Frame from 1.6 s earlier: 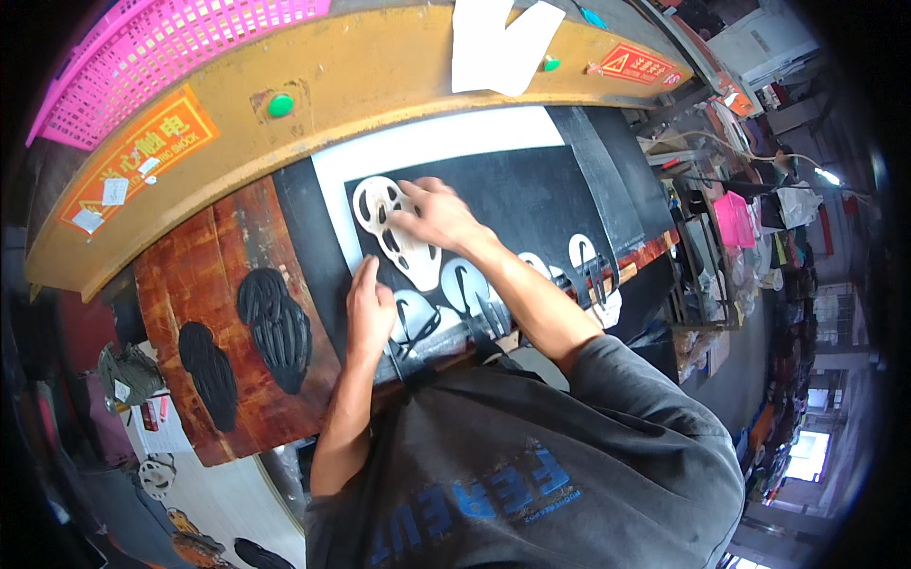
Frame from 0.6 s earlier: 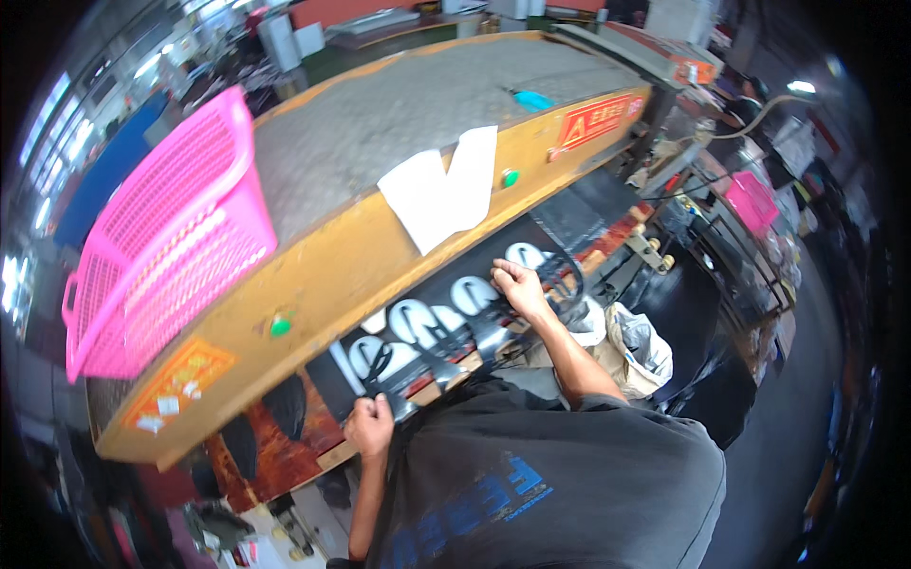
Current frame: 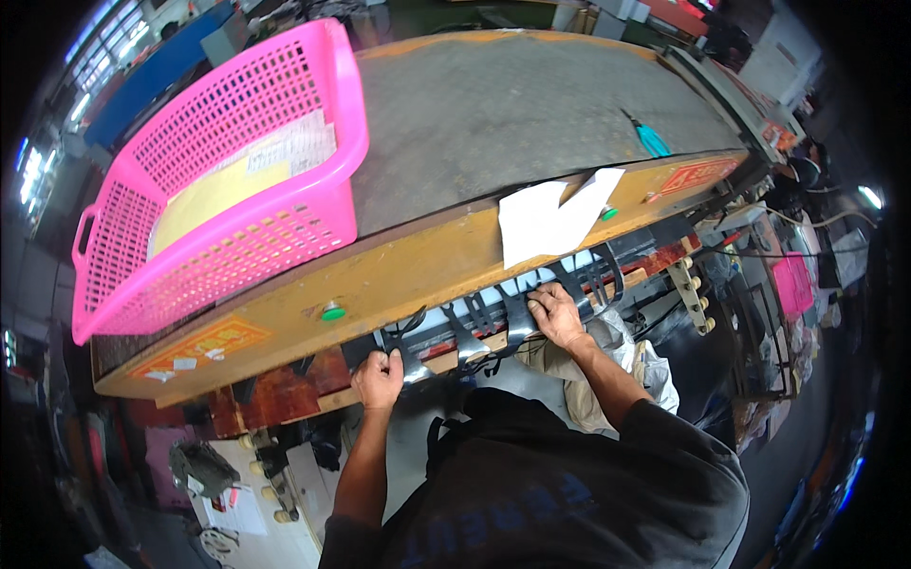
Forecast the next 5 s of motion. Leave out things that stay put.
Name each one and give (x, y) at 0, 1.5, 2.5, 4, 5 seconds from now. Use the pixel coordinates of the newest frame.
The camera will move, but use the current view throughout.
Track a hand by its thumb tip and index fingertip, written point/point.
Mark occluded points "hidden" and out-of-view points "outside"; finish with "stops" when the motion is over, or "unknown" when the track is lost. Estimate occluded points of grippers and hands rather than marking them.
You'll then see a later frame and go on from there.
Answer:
sole-shaped cutting die: hidden (439, 390) (742, 388) (721, 396) (707, 398)
black material sheet with cutouts: (477, 310) (533, 388) (536, 378) (496, 363) (488, 366)
red-brown wooden sliding press table: (448, 334) (596, 366) stops
left hand: (396, 351)/(386, 367) (448, 458)/(441, 442) (436, 438)/(413, 420) (388, 438)/(371, 419) (378, 432)/(356, 418)
right hand: (533, 306)/(533, 297) (442, 423)/(438, 379) (761, 386)/(741, 364) (742, 400)/(720, 381) (721, 406)/(704, 386)

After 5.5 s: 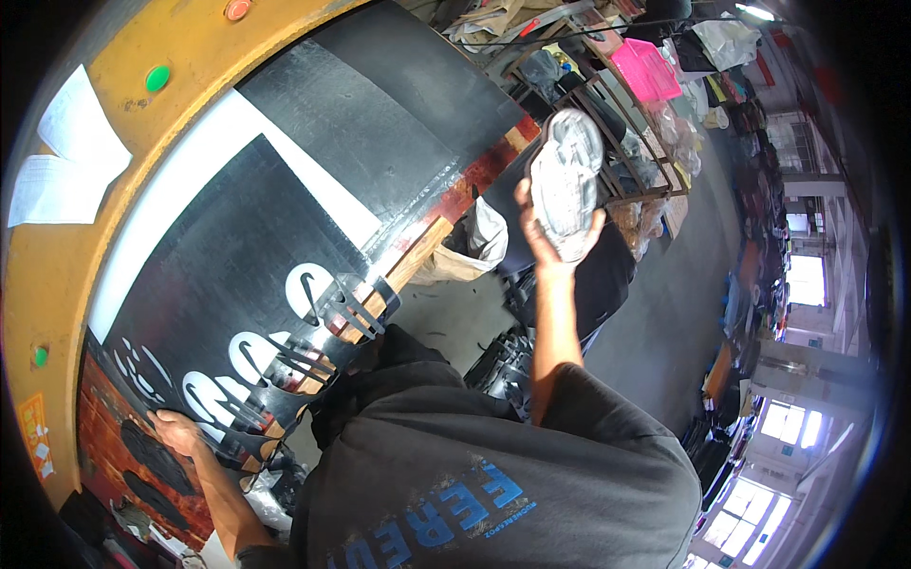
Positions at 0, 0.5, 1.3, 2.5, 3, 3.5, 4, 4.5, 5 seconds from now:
sole-shaped cutting die: (567, 182) (479, 184) (380, 144) (376, 145) (377, 145) (371, 136) (512, 198) (507, 190) (506, 190)
left hand: (157, 409)/(146, 411) (157, 407)/(145, 409) (158, 404)/(148, 406) (231, 339)/(204, 321) stops
right hand: (599, 216)/(559, 168) (487, 208)/(476, 174) (289, 302)/(281, 266) (405, 145)/(405, 140) (402, 132)/(407, 131) (364, 167)/(375, 124) (549, 194)/(501, 168) (539, 193)/(499, 188) (544, 181)/(496, 169)

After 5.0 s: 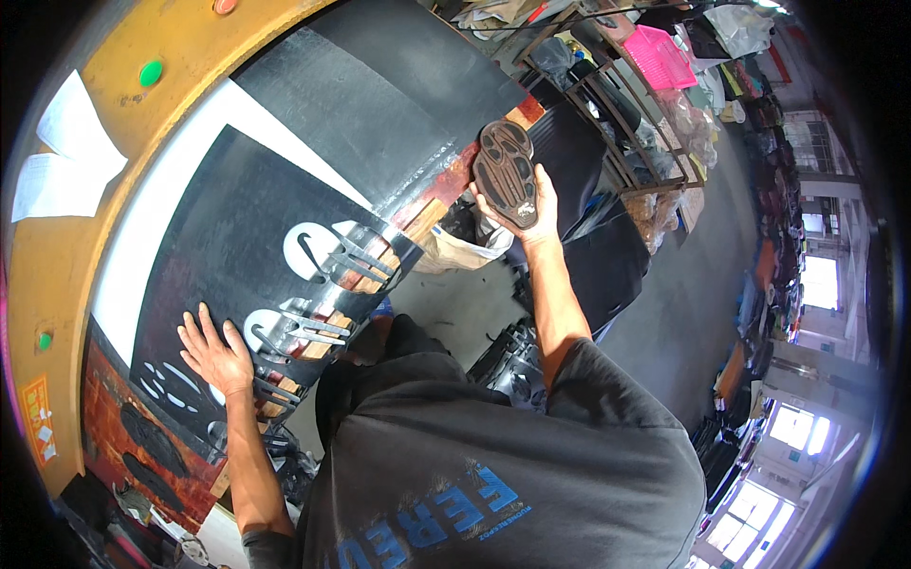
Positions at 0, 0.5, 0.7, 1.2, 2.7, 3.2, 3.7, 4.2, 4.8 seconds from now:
sole-shaped cutting die: (507, 174) (498, 189) (477, 162) (441, 82) (367, 128) stops
black material sheet with cutouts: (242, 277) (242, 277) (242, 277) (242, 277) (242, 277) (221, 294) (200, 329) (179, 347) (194, 340)
black cut-out sole-shaped piece: (174, 388) (174, 388) (174, 388) (174, 388) (174, 388) (174, 388) (174, 388) (174, 388) (122, 308)
left hand: (225, 324)/(201, 303) (225, 324)/(201, 305) (226, 325)/(202, 306) (230, 326)/(204, 306) (228, 324)/(202, 305) (234, 314)/(207, 297) (202, 419)/(218, 422) (183, 405)/(197, 396) (217, 381)/(178, 380)
right hand: (546, 164)/(497, 152) (537, 190)/(489, 176) (506, 163)/(469, 150) (441, 104)/(448, 81) (488, 176)/(485, 166) (239, 252)/(229, 245) (204, 386)/(191, 380) (211, 415)/(190, 399) (87, 285)/(102, 275)

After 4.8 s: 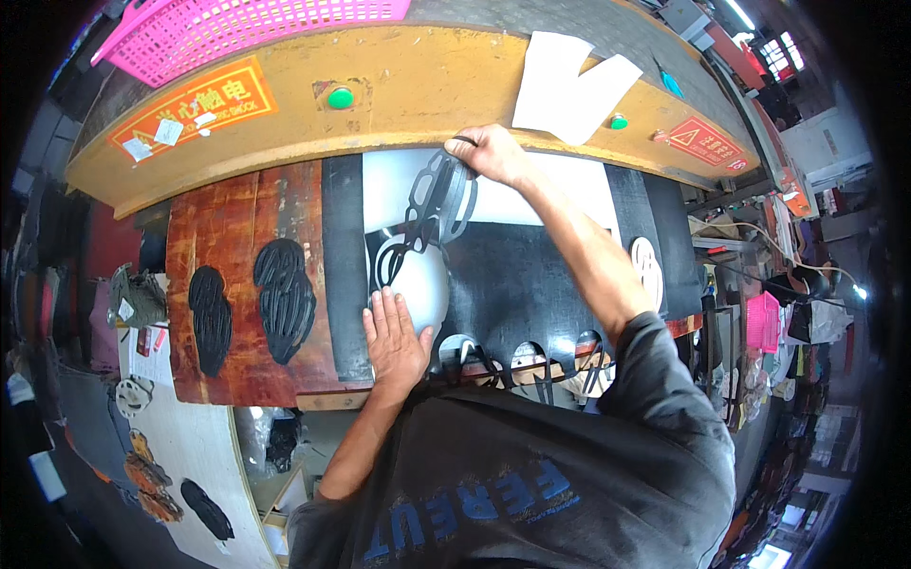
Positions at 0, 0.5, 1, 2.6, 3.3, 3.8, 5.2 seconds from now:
black cut-out sole-shaped piece: (441, 202) (417, 261) (447, 173) (434, 196) (409, 242) (410, 249) (287, 237)
left hand: (429, 332)/(395, 297) (436, 289)/(422, 293) (411, 310)/(408, 321) (399, 273)/(407, 270) (406, 264)/(418, 266) (411, 275)/(412, 268) (258, 283)/(284, 269)
right hand: (445, 149)/(452, 160) (430, 223)/(424, 237) (475, 98)/(475, 115) (445, 136)/(448, 155) (421, 262)/(412, 217) (425, 256)/(414, 220) (268, 222)/(264, 221)

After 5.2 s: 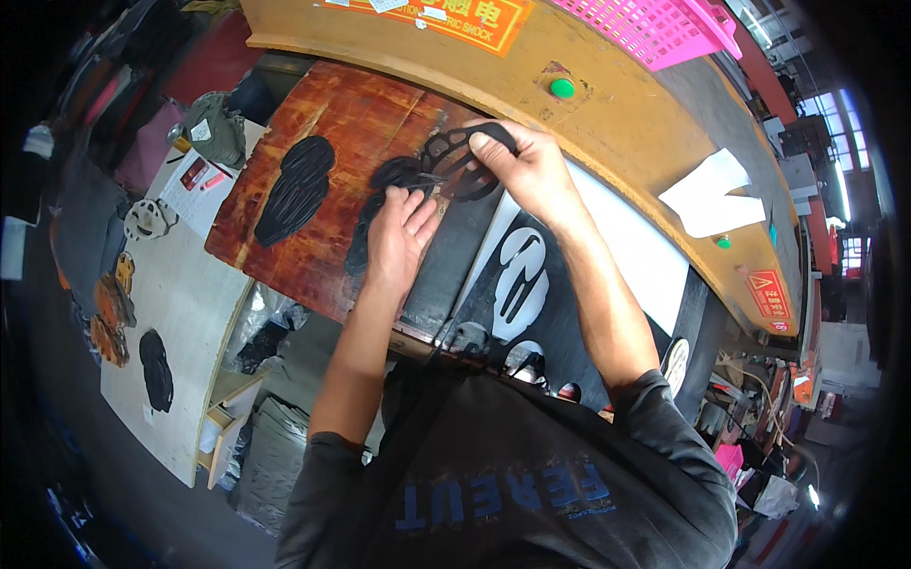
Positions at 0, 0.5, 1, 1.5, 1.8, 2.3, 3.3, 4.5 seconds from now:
black material sheet with cutouts: (555, 320) (555, 320) (555, 320) (555, 320) (555, 320) (555, 320) (566, 312) (595, 301)
black cut-out sole-shaped piece: (455, 164) (392, 208) (389, 210) (393, 207) (393, 213) (392, 210) (391, 196) (391, 196)
left hand: (389, 186)/(406, 189) (375, 164)/(368, 168) (367, 171)/(361, 166) (371, 216)/(347, 191) (385, 281)/(361, 228) (368, 275)/(351, 221) (385, 263)/(362, 210) (518, 292)/(537, 265)
right hand: (472, 140)/(459, 136) (414, 239)/(386, 217) (415, 248)/(389, 214) (399, 266)/(387, 238) (417, 194)/(427, 185) (414, 174)/(412, 169) (527, 237)/(520, 230) (656, 358)/(676, 350)

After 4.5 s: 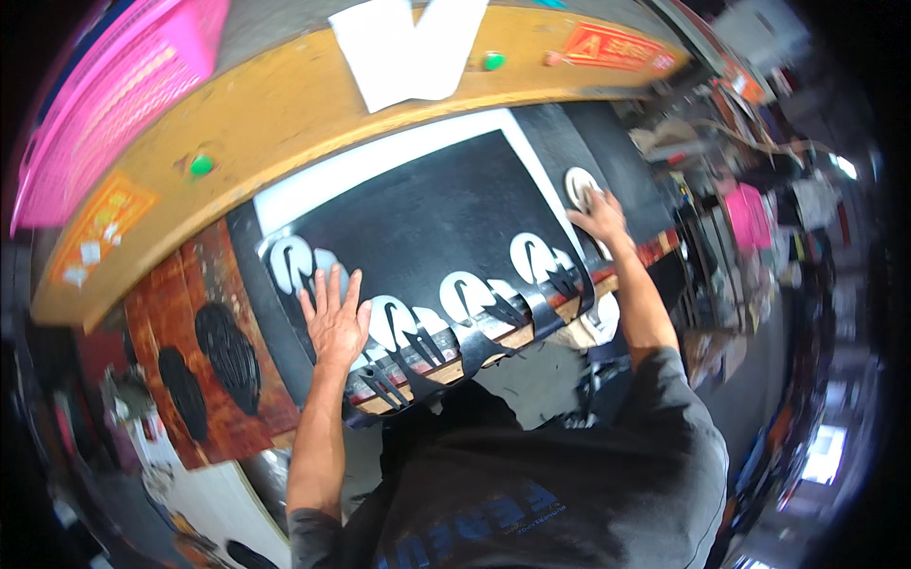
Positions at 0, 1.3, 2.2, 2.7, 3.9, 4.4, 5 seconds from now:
sole-shaped cutting die: (588, 203) (355, 236) (353, 166) (353, 166) (353, 166) hidden hidden
black material sheet with cutouts: (427, 249) (406, 256) (396, 213) (411, 187) (407, 179) (374, 189) (380, 189)
red-brown wooden sliding press table: (391, 277) (391, 277) (382, 276) (372, 235) (384, 232) (360, 235) (359, 220)
left hand: (366, 305)/(357, 273) (361, 292)/(336, 261) (325, 360)/(302, 349) (296, 319)/(276, 308) (292, 287)/(273, 274) (269, 248)/(264, 254) (278, 265)/(272, 268)
right hand: (564, 213)/(580, 185) (356, 255)/(347, 208) (412, 214)/(418, 191) (466, 186)/(464, 178) (529, 125)/(519, 138) (477, 158)/(481, 161) (476, 179)/(482, 186)

